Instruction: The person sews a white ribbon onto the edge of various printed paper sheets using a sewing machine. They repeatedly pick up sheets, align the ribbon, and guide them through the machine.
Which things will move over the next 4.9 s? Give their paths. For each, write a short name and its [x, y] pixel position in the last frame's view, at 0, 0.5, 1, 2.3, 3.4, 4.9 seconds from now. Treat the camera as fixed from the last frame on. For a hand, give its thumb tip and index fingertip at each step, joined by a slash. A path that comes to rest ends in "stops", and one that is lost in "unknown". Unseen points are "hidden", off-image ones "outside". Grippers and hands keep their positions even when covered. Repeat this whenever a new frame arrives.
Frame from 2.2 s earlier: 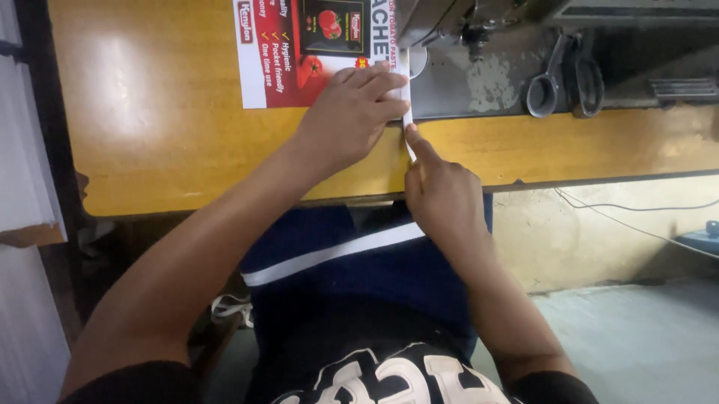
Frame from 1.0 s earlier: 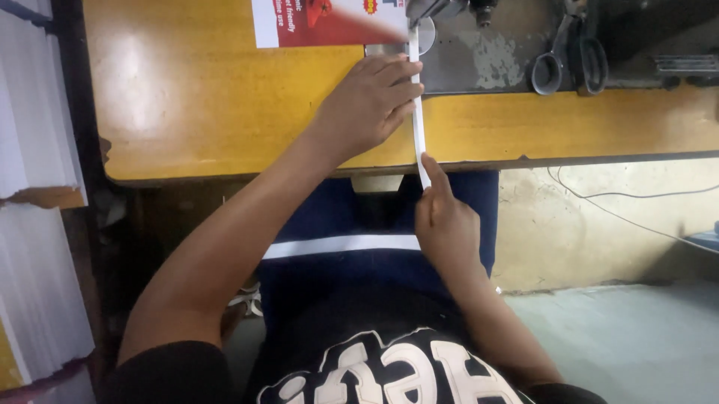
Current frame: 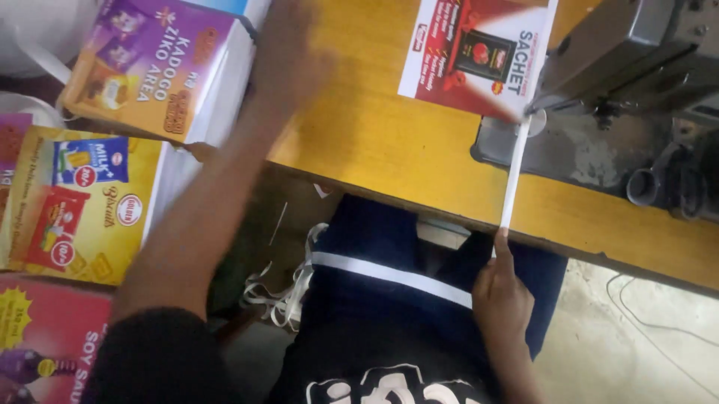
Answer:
white ribbon: [508, 208] [508, 205] [507, 212] [511, 234] [508, 227] [505, 228]
blue and yellow Zesta jam sheet: [219, 4] outside outside [449, 191] [451, 183] [465, 142]
left hand: [328, 54]/[317, 17] [255, 5]/[244, 3] outside [508, 211]/[507, 194] [520, 218]/[521, 184] [513, 236]/[512, 206]

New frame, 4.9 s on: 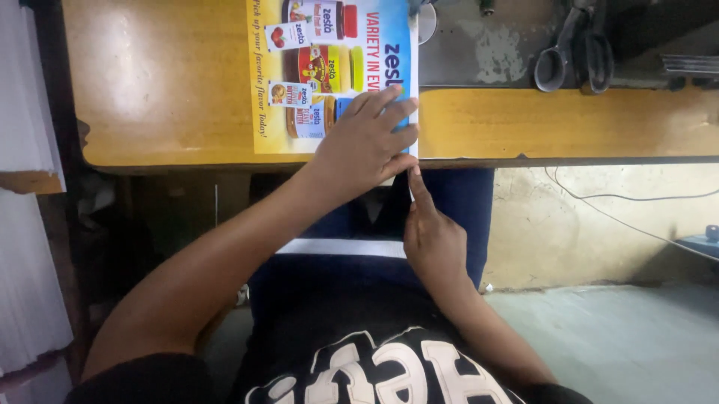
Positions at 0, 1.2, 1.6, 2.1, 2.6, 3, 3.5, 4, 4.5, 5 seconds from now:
white ribbon: [415, 157] [414, 97] [415, 73] [417, 95] [418, 142] [419, 143] [419, 145] [414, 140] [410, 147] [414, 150]
blue and yellow Zesta jam sheet: [333, 70] outside outside outside outside stops
purple and orange Kadogo sheet: outside outside outside outside outside outside outside outside outside [192, 40]
left hand: [424, 164]/[417, 129] [396, 89]/[413, 76] [400, 59]/[414, 46] [404, 71]/[415, 56] [427, 104]/[418, 90] [431, 150]/[421, 115] [434, 140]/[422, 107] [154, 61]/[77, 8] outside [202, 104]/[204, 93]
right hand: [417, 209]/[413, 168] [419, 133]/[416, 95] [420, 109]/[416, 70] [423, 138]/[420, 105] [419, 200]/[422, 158] [421, 207]/[419, 165] [421, 198]/[421, 158] [413, 201]/[418, 159] [410, 204]/[416, 163] [417, 205]/[420, 164]

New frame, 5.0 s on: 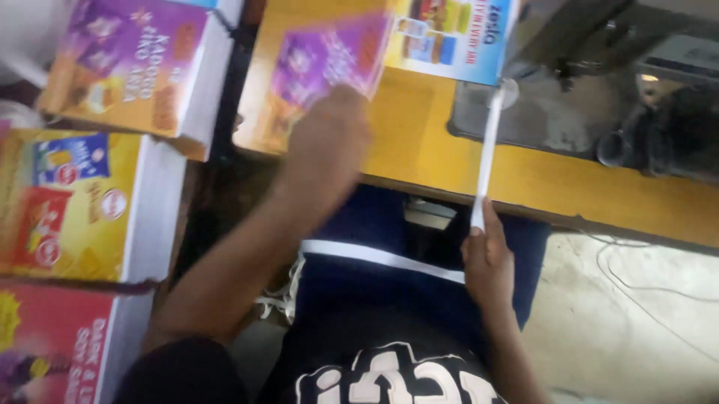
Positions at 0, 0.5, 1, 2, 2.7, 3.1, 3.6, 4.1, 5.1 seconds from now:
white ribbon: [483, 185] [490, 186] [489, 198] [483, 198] [485, 180] [484, 172] [482, 186] [482, 185] [489, 164]
purple and orange Kadogo sheet: [315, 81] [417, 154] [417, 151] [418, 145] [417, 123] [432, 109] [430, 106] [429, 106] [433, 84]
left hand: [343, 111]/[345, 106] [498, 207]/[475, 193] [483, 181]/[489, 155] [491, 188]/[493, 149] [491, 167]/[497, 126] [502, 155]/[501, 122] [494, 164]/[492, 144] [486, 189]/[486, 164] [486, 162]/[488, 145]
right hand: [479, 230]/[485, 199] [491, 224]/[481, 203] [485, 229]/[492, 198] [472, 240]/[483, 206] [476, 223]/[488, 190] [477, 207]/[487, 175] [480, 229]/[485, 196] [474, 236]/[482, 200] [487, 207]/[489, 171]

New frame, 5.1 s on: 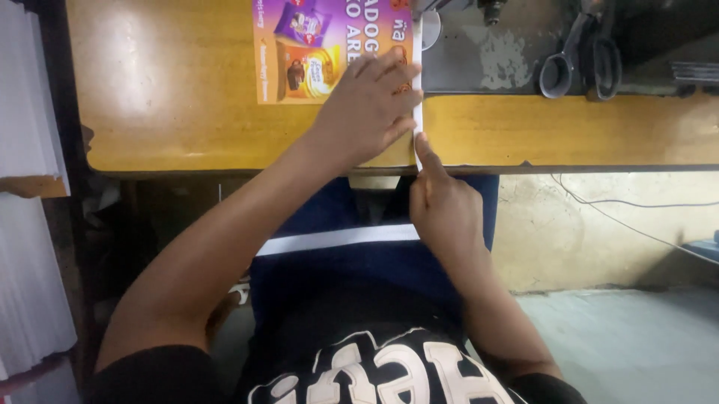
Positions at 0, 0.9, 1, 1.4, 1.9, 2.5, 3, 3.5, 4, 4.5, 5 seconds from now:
white ribbon: [419, 129] [417, 86] [418, 84] [419, 75] [415, 139] [411, 151] [419, 152] [421, 135] [424, 161] stops
purple and orange Kadogo sheet: [333, 34] outside outside outside outside stops
yellow biscuits sheet: outside outside outside outside outside outside outside [331, 137] [338, 136] [338, 128] [335, 127]
left hand: [416, 125]/[415, 104] [409, 79]/[414, 70] [406, 74]/[413, 66] [405, 64]/[415, 48] [353, 154]/[357, 123] outside [17, 193]/outside [423, 179]/[413, 166] [409, 139]/[408, 127] [410, 130]/[413, 107] [425, 141]/[421, 102]
right hand: [425, 180]/[421, 138] [426, 121]/[419, 85] [425, 116]/[420, 79] [426, 102]/[420, 66] [424, 186]/[424, 145] [418, 200]/[419, 162] [420, 199]/[425, 161] [430, 196]/[423, 161] [426, 198]/[428, 163] [422, 198]/[425, 164] [414, 204]/[421, 168]

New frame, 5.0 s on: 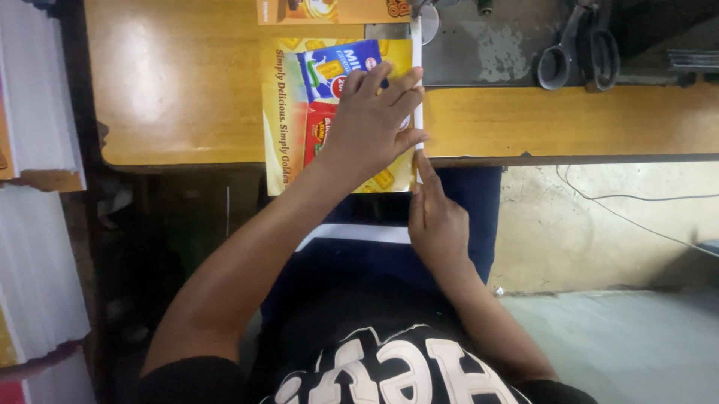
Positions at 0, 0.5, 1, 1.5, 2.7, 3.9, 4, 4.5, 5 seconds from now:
white ribbon: [419, 146] [420, 135] [417, 131] [415, 144] [417, 97] [416, 118] [416, 129] [422, 144] [411, 163]
yellow biscuits sheet: [337, 117] [336, 94] [333, 65] [333, 59] [333, 3] outside [316, 10] stops
left hand: [425, 129]/[420, 91] [425, 109]/[422, 72] [424, 85]/[416, 53] [424, 125]/[419, 91] [396, 101]/[412, 97] [412, 85]/[421, 75] [420, 82]/[415, 81] [425, 153]/[422, 132] [13, 384]/outside
right hand: [415, 190]/[422, 156] [416, 181]/[423, 146] [418, 168]/[423, 133] [419, 195]/[418, 155] [421, 140]/[416, 106] [425, 159]/[420, 123] [423, 179]/[420, 141] [419, 199]/[421, 158] [411, 205]/[420, 163]

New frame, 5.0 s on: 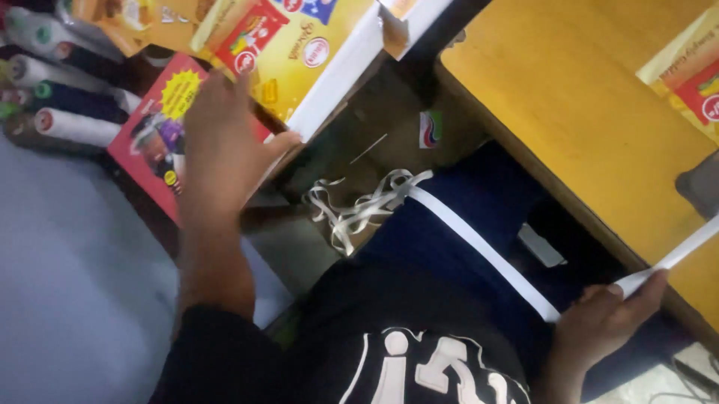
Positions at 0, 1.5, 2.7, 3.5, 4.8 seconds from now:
white ribbon: [657, 267] [668, 266] [608, 271] [681, 278] [669, 265]
red soy sauce sheet: [180, 140] hidden [639, 147] [627, 182] [605, 182]
left hand: [310, 134]/[260, 67] outside [317, 233]/[323, 216] [612, 285]/[644, 264] [695, 228]/outside
right hand: [617, 294]/[662, 273] [627, 296]/[660, 276] [615, 292]/[655, 269] [673, 305]/[680, 276] [633, 294]/[662, 275]

